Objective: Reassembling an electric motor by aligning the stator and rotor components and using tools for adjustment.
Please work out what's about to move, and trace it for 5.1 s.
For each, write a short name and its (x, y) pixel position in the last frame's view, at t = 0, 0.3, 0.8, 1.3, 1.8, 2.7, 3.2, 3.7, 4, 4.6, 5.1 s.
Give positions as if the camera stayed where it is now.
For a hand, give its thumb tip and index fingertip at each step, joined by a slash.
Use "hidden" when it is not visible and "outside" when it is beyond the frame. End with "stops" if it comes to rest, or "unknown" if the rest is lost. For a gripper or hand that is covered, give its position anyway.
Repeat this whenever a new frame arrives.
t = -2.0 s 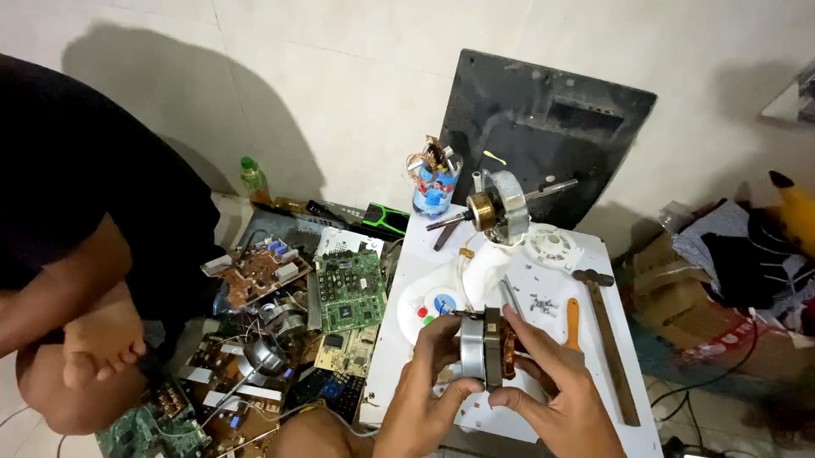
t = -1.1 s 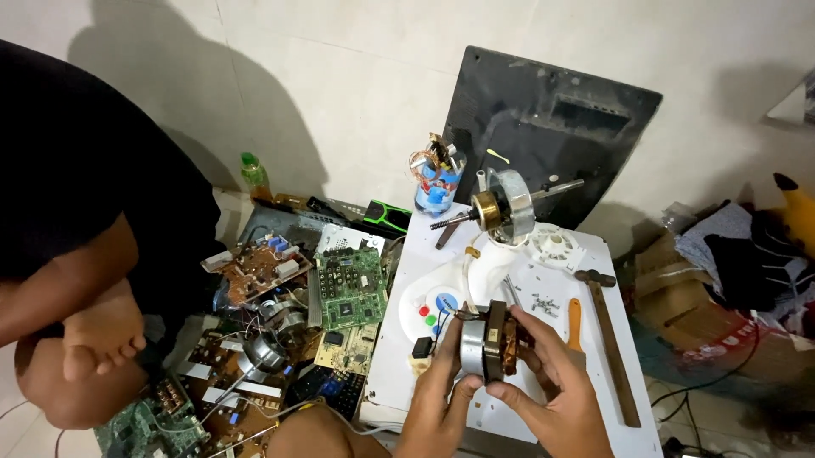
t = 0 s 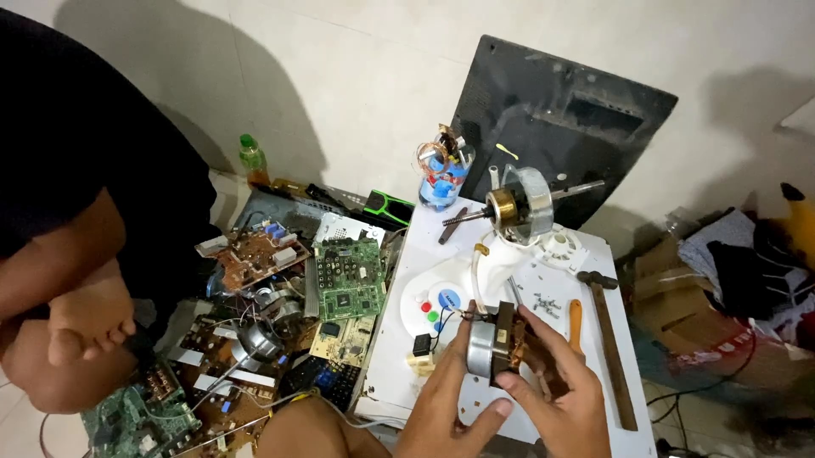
motor stator with copper windings: (495, 345) (489, 334) (460, 309) (452, 298) (438, 289) stops
left hand: (504, 401)/(473, 321) (467, 367)/(466, 321) (456, 337)/(438, 292) (433, 315)/(436, 277) (420, 300)/(430, 264) (416, 296)/(426, 262) (425, 297)/(437, 266) (423, 303)/(425, 273) (425, 298)/(434, 270) stops
right hand: (497, 382)/(521, 316) (494, 369)/(515, 305) (474, 342)/(490, 289) (598, 230)/(618, 203) (594, 193)/(582, 181) (595, 198)/(588, 190) (609, 180)/(598, 208) (601, 198)/(600, 182) (606, 202)/(601, 196) (609, 195)/(602, 200) (602, 205)/(598, 187)

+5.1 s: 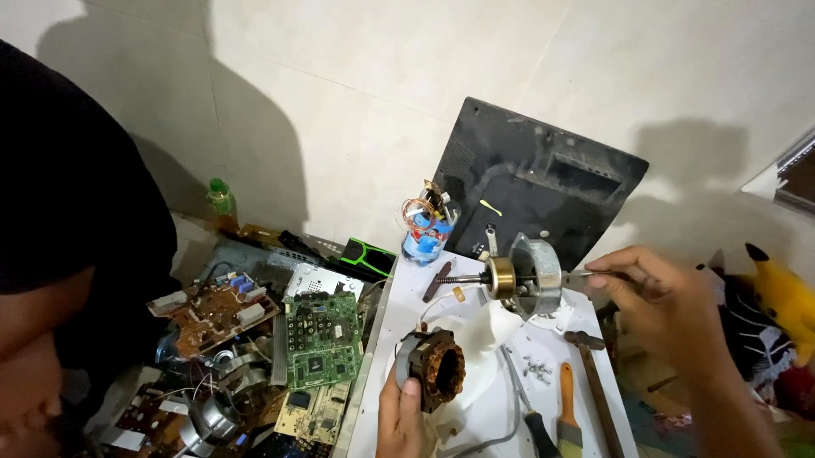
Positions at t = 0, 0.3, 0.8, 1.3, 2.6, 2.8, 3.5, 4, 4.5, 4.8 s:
rotor shaft with metal end housing: (521, 276) (526, 279) (527, 282) (528, 275) (536, 275) (530, 276) (546, 279) (540, 274) stops
right hand: (598, 289)/(594, 271) (604, 283)/(592, 285) (605, 275)/(593, 293) (603, 282)/(601, 270) (601, 263)/(592, 247) (590, 272)/(583, 254) (615, 257)/(601, 257) (613, 266)/(601, 256) (608, 267)/(596, 251) (613, 276)/(611, 261)

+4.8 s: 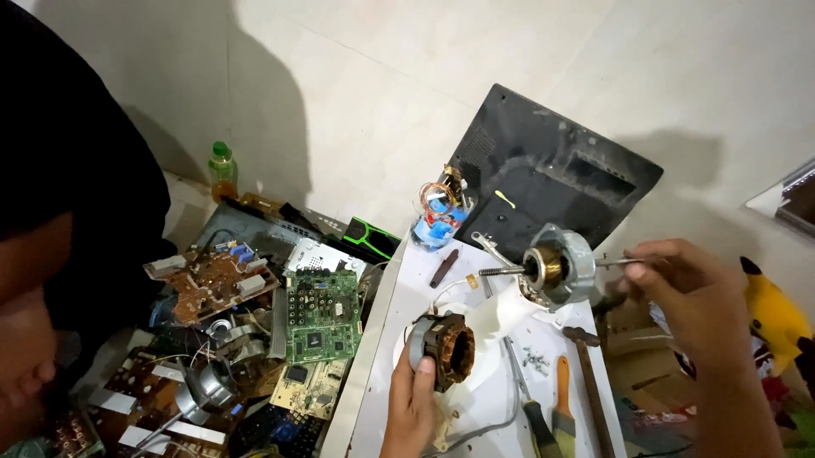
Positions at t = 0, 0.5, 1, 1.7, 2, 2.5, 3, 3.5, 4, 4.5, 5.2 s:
right hand: (633, 276)/(632, 260) (648, 256)/(630, 270) (643, 268)/(641, 264) (640, 276)/(640, 265) (651, 257)/(642, 300) (640, 272)/(632, 278) (638, 280)/(640, 263) (646, 263)/(627, 286) (640, 274)/(635, 268) (647, 264)/(634, 284) (631, 284)/(638, 259)

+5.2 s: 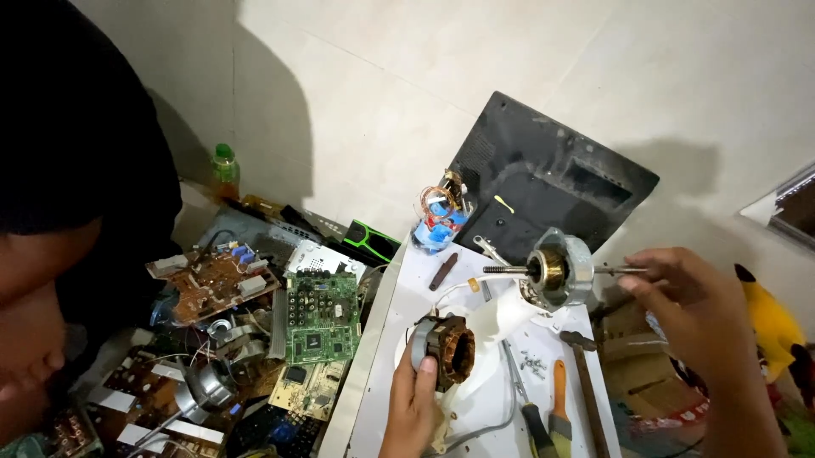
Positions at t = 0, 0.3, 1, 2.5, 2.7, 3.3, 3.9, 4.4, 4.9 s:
right hand: (628, 291)/(635, 266) (632, 284)/(631, 272) (622, 292)/(632, 280) (623, 289)/(624, 280) (628, 287)/(622, 284) (626, 292)/(632, 275) (635, 280)/(626, 290) (568, 313)/(588, 261) (533, 295)/(543, 262)

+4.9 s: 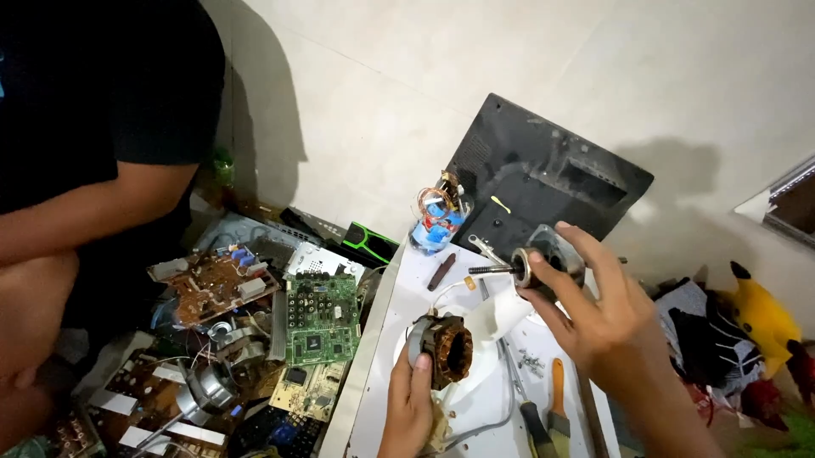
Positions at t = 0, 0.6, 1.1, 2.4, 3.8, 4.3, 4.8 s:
motor stator with copper windings: (441, 350) (440, 350) (439, 348) (472, 395) (501, 392) (514, 392) (514, 379)
left hand: (423, 356)/(433, 329) (423, 356)/(436, 326) (419, 357)/(425, 330) (455, 399)/(466, 374) (523, 433)/(486, 379) (521, 438)/(501, 391) (470, 309)/(465, 295)
right hand: (532, 293)/(540, 260) (535, 299)/(539, 255) (541, 306)/(551, 302) outside outside outside outside/(584, 457)

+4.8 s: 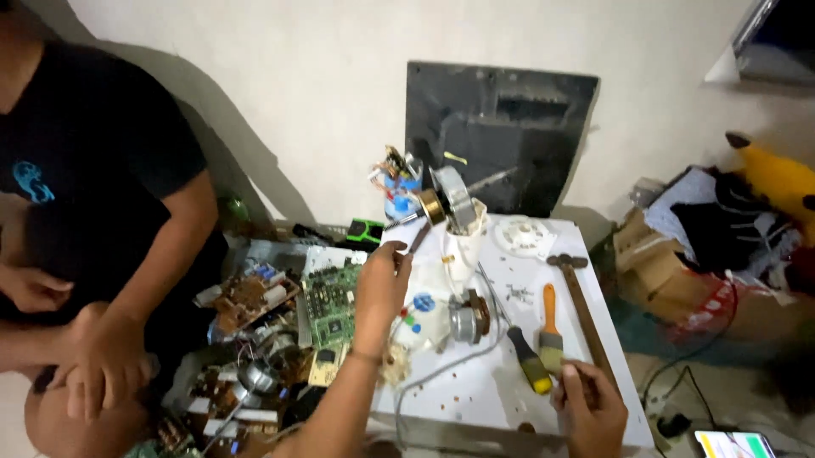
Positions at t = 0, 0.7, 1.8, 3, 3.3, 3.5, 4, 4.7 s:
folded brown sandpaper: (419, 238) (419, 235) (443, 324) (459, 364) (471, 344) (499, 283) (462, 190) (460, 223)
left hand: (407, 259)/(405, 249) (423, 238)/(410, 246) (413, 329)/(418, 313) (444, 355)/(440, 335) (450, 336)/(459, 300) (410, 227)/(389, 184) (404, 215)/(398, 215) (434, 232)/(418, 191)
right hand: (570, 372)/(565, 368) (574, 364)/(569, 364) (445, 328)/(438, 300) (477, 366)/(463, 350) (480, 352)/(472, 345) (501, 316)/(490, 302) (450, 219)/(462, 199) (465, 244)/(496, 202)

